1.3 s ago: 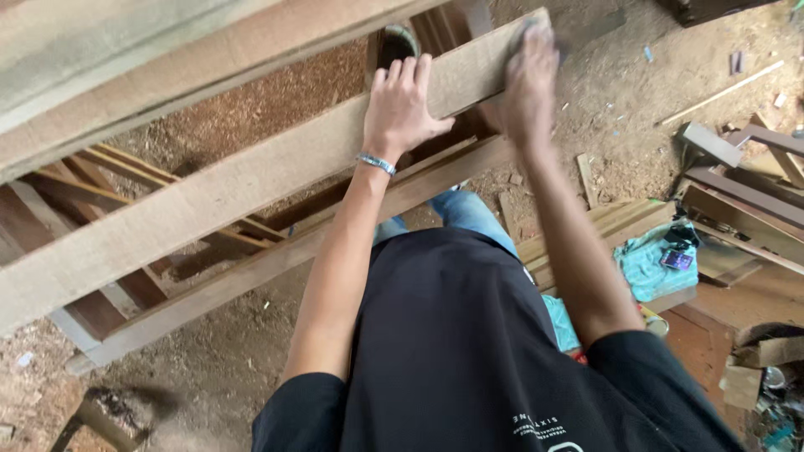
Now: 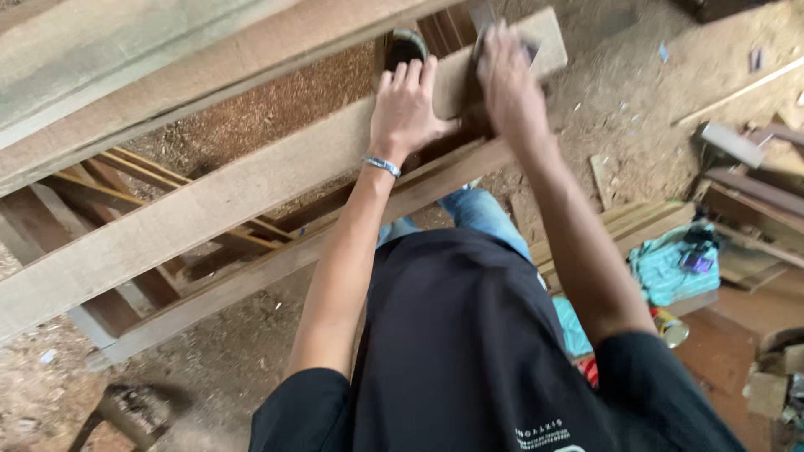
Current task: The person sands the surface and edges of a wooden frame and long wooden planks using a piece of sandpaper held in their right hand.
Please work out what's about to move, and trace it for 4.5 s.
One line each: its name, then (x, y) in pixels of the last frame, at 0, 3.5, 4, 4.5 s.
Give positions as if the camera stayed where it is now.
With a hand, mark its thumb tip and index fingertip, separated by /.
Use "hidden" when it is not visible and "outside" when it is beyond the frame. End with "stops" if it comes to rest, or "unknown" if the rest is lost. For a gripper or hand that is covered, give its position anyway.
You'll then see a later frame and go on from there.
right hand: (483, 76)/(489, 42) (475, 73)/(478, 60) (514, 58)/(513, 42) unknown

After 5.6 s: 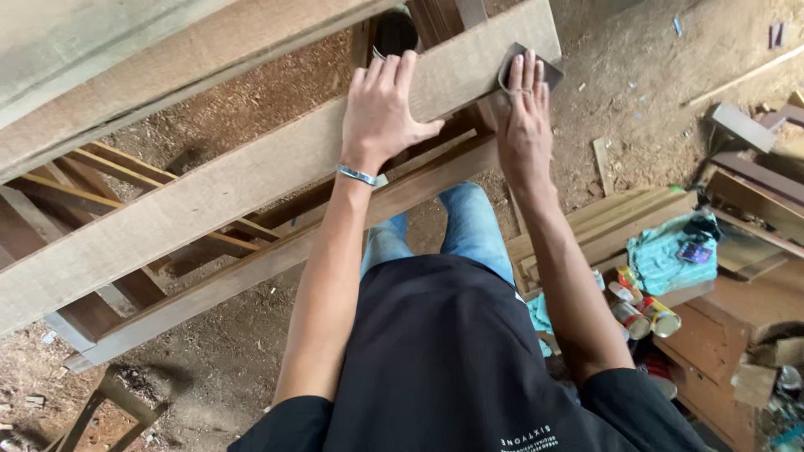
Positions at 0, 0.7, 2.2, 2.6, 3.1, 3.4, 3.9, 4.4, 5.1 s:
dark sandpaper piece: (529, 73) (522, 20) (455, 98) (439, 114) (485, 102) (514, 38) (442, 76) (480, 75) (552, 18)
left hand: (437, 124)/(406, 51) (442, 124)/(413, 51) (399, 124)/(376, 67) (388, 114)/(377, 71) (422, 133)/(379, 70) (422, 134)/(382, 72) (393, 118)/(375, 72) (418, 129)/(374, 65) (424, 135)/(377, 69)
right hand: (509, 88)/(526, 51) (495, 40)/(512, 5) (434, 122)/(440, 81) (436, 128)/(430, 91) (482, 112)/(482, 78) (486, 69)/(497, 30) (439, 106)/(440, 67) (482, 88)/(486, 51) (523, 28)/outside

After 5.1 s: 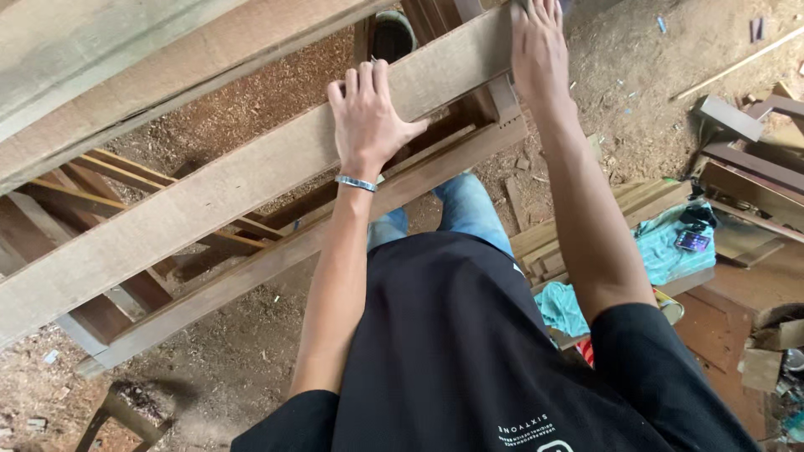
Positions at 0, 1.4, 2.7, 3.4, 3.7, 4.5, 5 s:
dark sandpaper piece: (540, 8) (544, 4) (502, 71) (529, 2) (470, 61) (448, 101) (523, 71)
right hand: (513, 19)/outside (527, 28)/outside (478, 87)/(499, 45) (498, 27)/outside (453, 79)/(462, 43) (444, 120)/(441, 87) (518, 87)/(527, 53)

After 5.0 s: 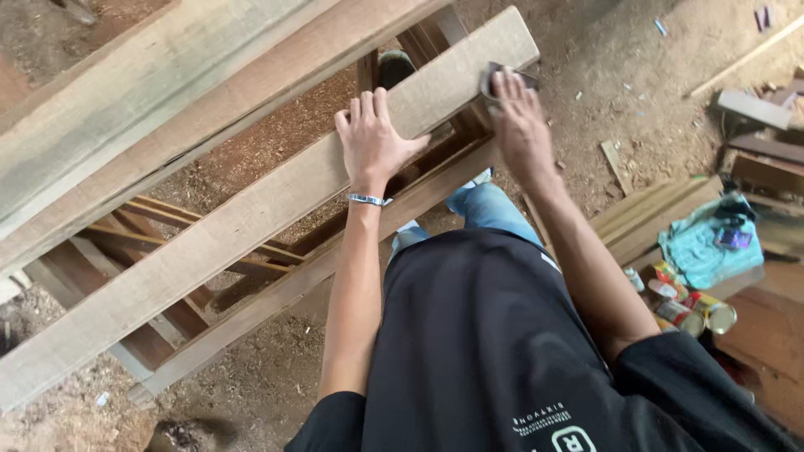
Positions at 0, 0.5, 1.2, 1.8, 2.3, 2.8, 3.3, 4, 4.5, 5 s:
dark sandpaper piece: (509, 83) (633, 107) (616, 195) (630, 214) (586, 225) (573, 246) (571, 231) (571, 188) (595, 146) (556, 84)
long light wooden plank: (258, 216) (279, 203) (299, 177) (293, 146) (267, 155) (239, 174) (257, 176) (298, 219) (290, 257) (296, 242)
left hand: (426, 139)/(379, 88) (434, 139)/(391, 86) (450, 123)/(396, 67) (429, 75)/(399, 51) (393, 99)/(375, 54) (302, 170)/(239, 142) (319, 178)/(261, 157) (350, 215)/(293, 202) (318, 232)/(287, 225) (487, 241)/(469, 224)
right hand: (506, 98)/(511, 67) (649, 87)/(632, 98) (624, 175)/(613, 190) (635, 185)/(615, 201) (599, 200)/(583, 221) (581, 224)/(570, 233) (580, 206)/(567, 217) (568, 167)/(559, 175) (594, 119)/(580, 125) (613, 65)/(553, 62)

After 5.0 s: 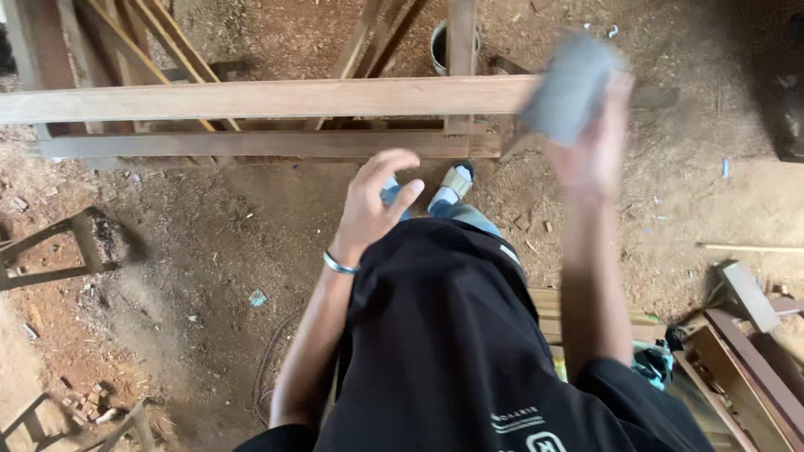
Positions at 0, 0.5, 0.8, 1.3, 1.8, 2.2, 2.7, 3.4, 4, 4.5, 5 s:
dark sandpaper piece: (572, 88) (372, 146) (336, 150) (232, 129) (240, 86) (242, 79) (265, 83) (274, 70) (150, 94) (129, 89) (121, 100)
left hand: (418, 185)/(414, 162) (365, 151)/(367, 127) (328, 155)/(337, 145) (240, 131)/(232, 113) (272, 101)/(240, 72) (288, 73)/(242, 46) (302, 100)/(270, 54) (306, 95)/(289, 57) (190, 91)/(168, 71) (174, 87)/(151, 69) (164, 99)/(140, 80)
right hand: (626, 94)/(585, 68) (388, 118)/(375, 130) (338, 140)/(356, 142) (300, 110)/(306, 108) (299, 54)/(294, 29) (299, 50)/(299, 31) (303, 32)/(305, 21) outside/(349, 16) outside/(361, 22) outside/(371, 25) (360, 4)/(377, 26)

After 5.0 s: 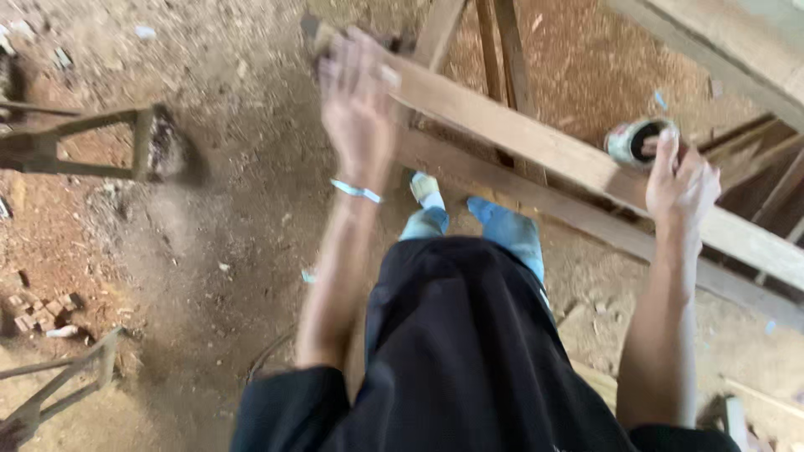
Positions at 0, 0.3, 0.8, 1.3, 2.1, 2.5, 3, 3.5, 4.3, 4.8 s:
dark sandpaper piece: (345, 56) (439, 104) (374, 90) (364, 73) (473, 128) (401, 67) (420, 80) (382, 72) (303, 36) (300, 45)
left hand: (393, 83)/(383, 49) (454, 133)/(464, 104) (402, 113)/(407, 87) (393, 101)/(399, 93) (467, 132)/(477, 105) (429, 88)/(436, 68) (433, 90)/(437, 73) (411, 92)/(403, 62) (354, 47)/(344, 22) (346, 60)/(335, 32)

